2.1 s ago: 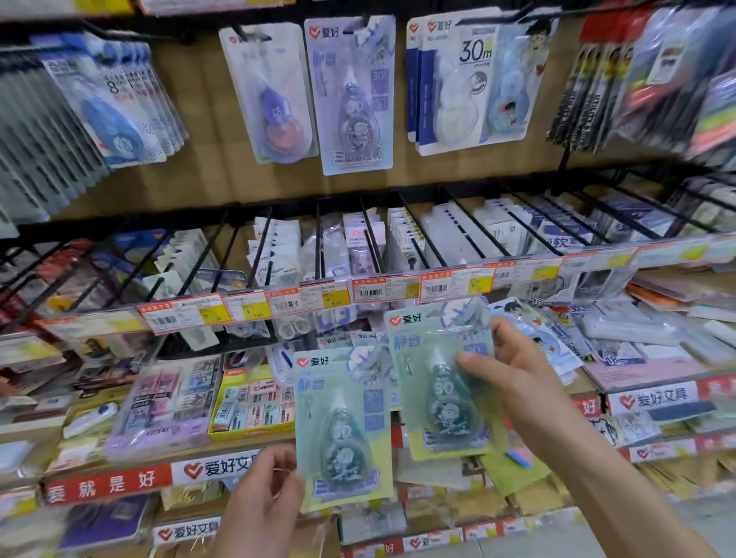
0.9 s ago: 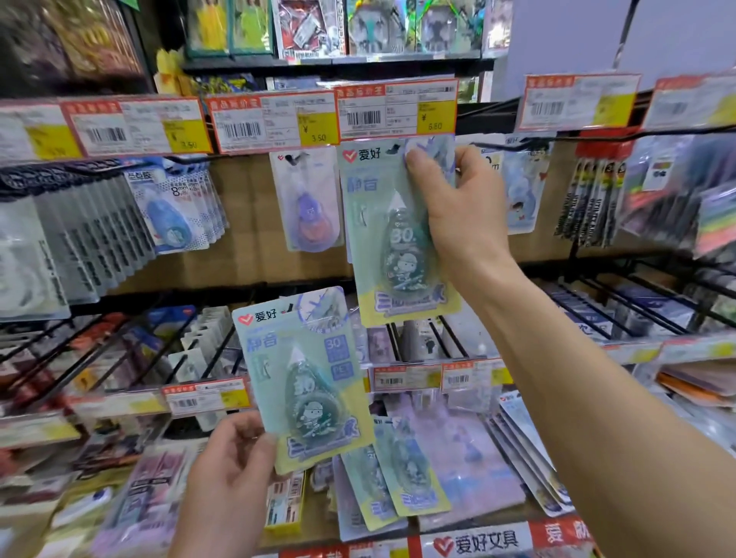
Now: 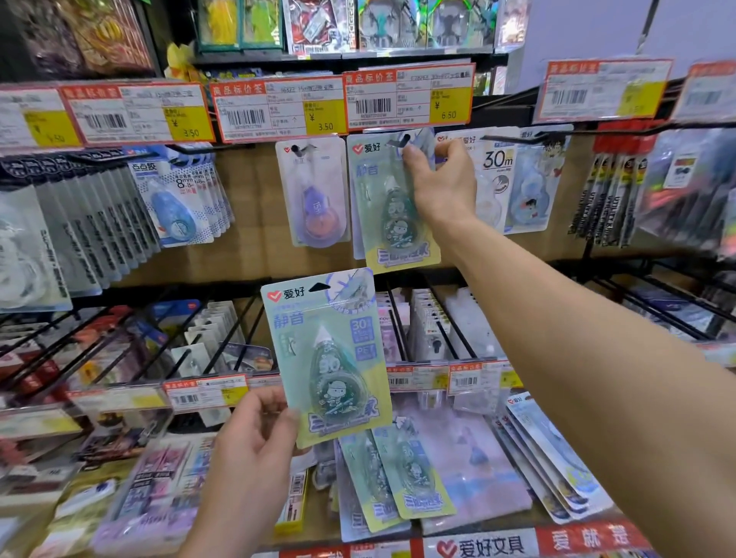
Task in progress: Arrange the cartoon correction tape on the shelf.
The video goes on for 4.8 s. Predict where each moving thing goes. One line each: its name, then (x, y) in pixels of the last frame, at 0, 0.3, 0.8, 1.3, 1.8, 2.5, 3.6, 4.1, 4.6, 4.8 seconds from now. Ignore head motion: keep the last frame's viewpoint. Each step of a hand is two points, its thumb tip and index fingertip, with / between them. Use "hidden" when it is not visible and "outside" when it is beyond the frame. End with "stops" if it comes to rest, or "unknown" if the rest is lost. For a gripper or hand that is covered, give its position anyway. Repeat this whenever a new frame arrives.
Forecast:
green correction tape pack: (328, 357) (344, 344) (399, 300) (396, 218) (397, 224) (399, 218) (388, 201) (386, 217) stops
left hand: (292, 404)/(301, 397) (306, 389)/(315, 383) (349, 351)/(361, 342) (371, 385)/(352, 358) (369, 393)/(350, 364) (371, 394)/(352, 365) (370, 397)/(350, 365) (367, 399)/(349, 357) (389, 480)/(377, 454) (382, 481)/(357, 455)
right hand: (410, 142)/(424, 157) (415, 159)/(434, 171) (416, 242)/(406, 235) (415, 153)/(411, 146) (409, 157)/(410, 148) (405, 140)/(406, 138) (400, 136)/(420, 154) (428, 240)/(430, 232) (443, 470)/(445, 472) (417, 469)/(430, 458)

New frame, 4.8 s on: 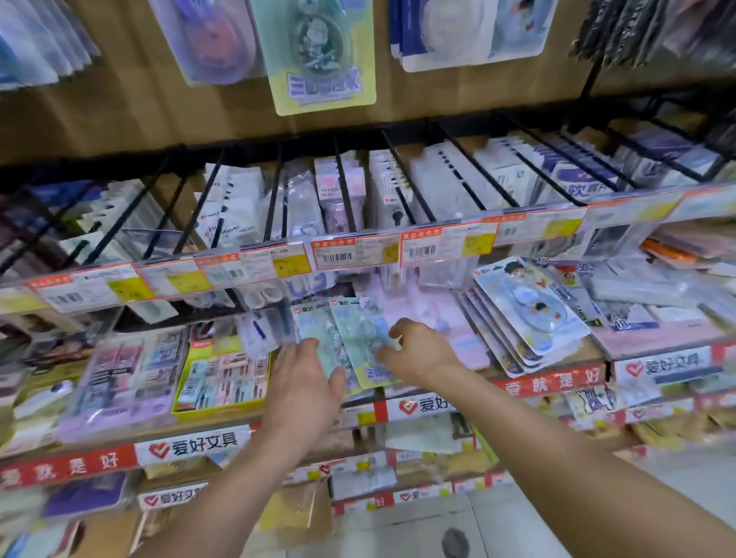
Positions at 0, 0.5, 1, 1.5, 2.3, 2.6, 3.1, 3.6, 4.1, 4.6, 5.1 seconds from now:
green correction tape pack: (366, 341) (365, 338) (369, 335) (364, 338) (409, 354) (378, 395) (411, 376) (435, 390) (451, 351) (406, 223) (367, 98)
green correction tape pack: (322, 343) (326, 341) (328, 338) (322, 341) (343, 316) (344, 315) (349, 328) (362, 377) (330, 370) (248, 250) (225, 195)
left hand: (341, 362)/(315, 341) (346, 347)/(328, 352) (346, 347)/(337, 352) (343, 351)/(337, 349) (347, 317)/(332, 318) (352, 325)/(349, 321) (349, 329)/(341, 323) (355, 393)/(346, 373) (326, 398)/(317, 369) (267, 308)/(243, 268) (244, 244)/(218, 216)
right hand: (378, 348)/(392, 336) (346, 347)/(383, 329) (353, 341)/(383, 327) (349, 350)/(384, 333) (383, 354)/(438, 326) (350, 393)/(403, 361) (379, 377)/(445, 344) (409, 372)/(492, 340) (409, 332)/(473, 324) (426, 178)/(453, 232) outside/(373, 15)

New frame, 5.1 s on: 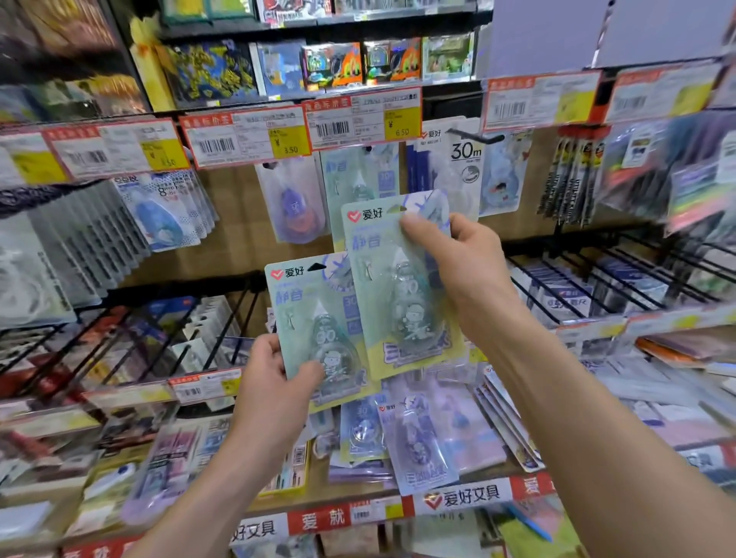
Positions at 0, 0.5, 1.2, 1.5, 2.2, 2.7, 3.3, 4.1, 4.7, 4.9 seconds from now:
green correction tape pack: (404, 284) (376, 225) (362, 205) (360, 192) hidden hidden hidden hidden hidden hidden
green correction tape pack: (321, 331) (319, 322) (317, 316) (354, 297) (379, 219) (369, 204) (360, 206) stops
left hand: (321, 356)/(306, 338) (310, 345)/(298, 328) (305, 346)/(292, 327) (342, 328)/(331, 308) (359, 357)/(350, 339) (359, 367)/(353, 342) (356, 363)/(349, 341) (376, 449)/(369, 435) (380, 437)/(349, 425) (371, 436)/(342, 420)
right hand: (404, 226)/(404, 233) (381, 153)/(378, 159) (383, 150)/(403, 163) (370, 226)/(367, 238) (375, 156)/(376, 155) (373, 144)/(384, 154) (405, 206)/(410, 199) (418, 446)/(426, 445) (394, 454)/(425, 421) (393, 454)/(429, 411)

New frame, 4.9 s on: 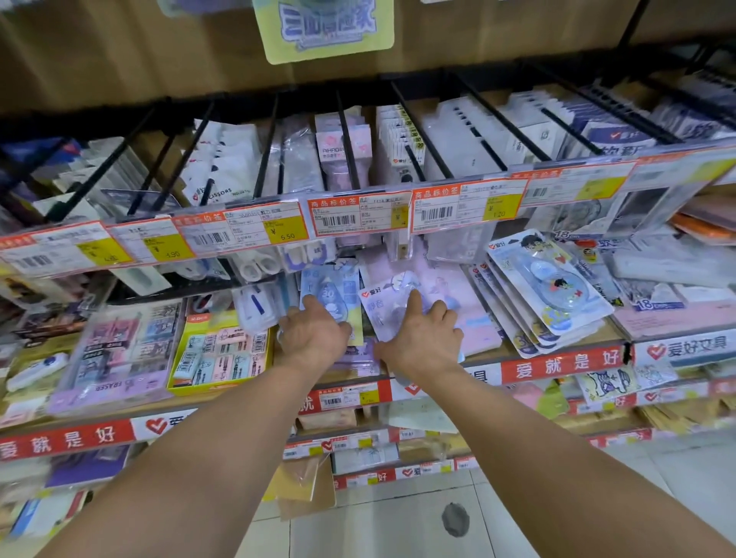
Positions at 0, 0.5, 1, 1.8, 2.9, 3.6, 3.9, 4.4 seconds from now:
purple correction tape pack: (399, 322) (405, 341) (446, 390) (486, 430) hidden outside outside outside
blue and yellow correction tape pack: (332, 304) (331, 309) (338, 344) (307, 419) (200, 194) (214, 176) (208, 189) (171, 205)
left hand: (344, 323)/(310, 307) (348, 321)/(306, 309) (352, 372)/(312, 353) (336, 461)/(277, 440) (265, 263)/(159, 240) (270, 240)/(155, 205) (262, 253)/(139, 225) (217, 257)/(86, 230)
right hand: (369, 343)/(415, 296) (374, 350)/(426, 296) (421, 340)/(466, 334) (422, 294)/(468, 336) (418, 40)/(434, 21) outside outside outside

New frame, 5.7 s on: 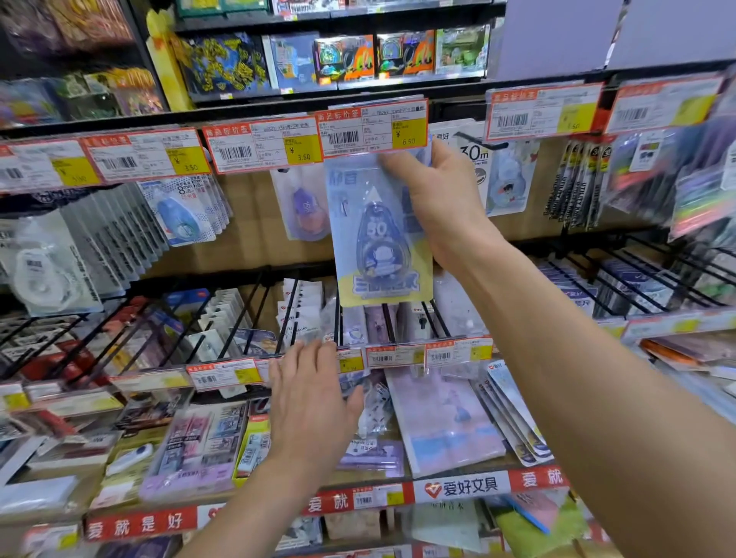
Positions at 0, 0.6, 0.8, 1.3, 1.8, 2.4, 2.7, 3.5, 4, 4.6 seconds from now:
light blue cartoon boy correction tape pack: (520, 397) (520, 397) (520, 397) (520, 397) (520, 397) (534, 391) (532, 391) (515, 417) (490, 430) (481, 435)
lavender cartoon boy correction tape pack: hidden hidden hidden hidden hidden hidden hidden (538, 390) (523, 400) (540, 422)
left hand: (361, 387)/(332, 351) (358, 391)/(334, 351) (357, 392)/(332, 350) (356, 385)/(328, 351) (445, 436)/(430, 403) (497, 450)/(483, 431) (506, 447)/(492, 435) (508, 429)/(513, 426) (481, 437)/(478, 431) (469, 439)/(471, 434)
right hand: (386, 162)/(383, 161) (388, 158)/(398, 155) (385, 149)/(401, 152) (427, 241)/(428, 238) (493, 441)/(496, 448) (511, 408)/(554, 375) (511, 415)/(554, 377) (515, 428)/(556, 411) (504, 417)/(548, 387) (502, 429)/(574, 410)

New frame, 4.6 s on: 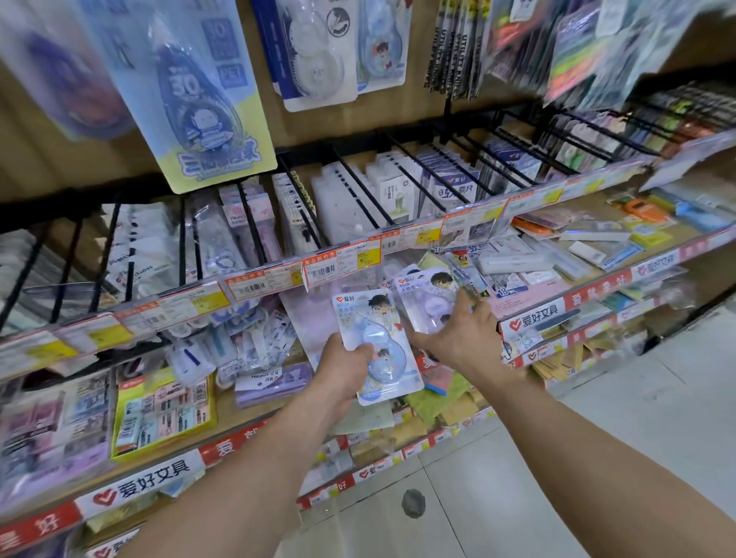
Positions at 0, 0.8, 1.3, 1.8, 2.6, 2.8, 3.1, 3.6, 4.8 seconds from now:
light blue cartoon boy correction tape pack: (377, 345) (440, 405) (551, 296) (579, 246) (515, 251) (482, 254) (456, 257) (481, 225) (472, 241)
lavender cartoon boy correction tape pack: (435, 313) (501, 328) (559, 259) (568, 200) (539, 190) (538, 150) (522, 125) (478, 48) (411, 25)
left hand: (371, 346)/(372, 340) (411, 389)/(402, 371) (493, 309)/(481, 295) (504, 270)/(481, 255) (454, 281)/(429, 264) (422, 280)/(399, 260) (396, 278)/(379, 255) (424, 259)/(401, 238) (419, 262)/(411, 247)
right hand: (401, 328)/(463, 295) (455, 373)/(540, 305) (558, 255)/(592, 214) (571, 190)/(571, 203) (537, 166)/(535, 140) (539, 130)/(555, 97) (524, 40)/(513, 48) outside outside

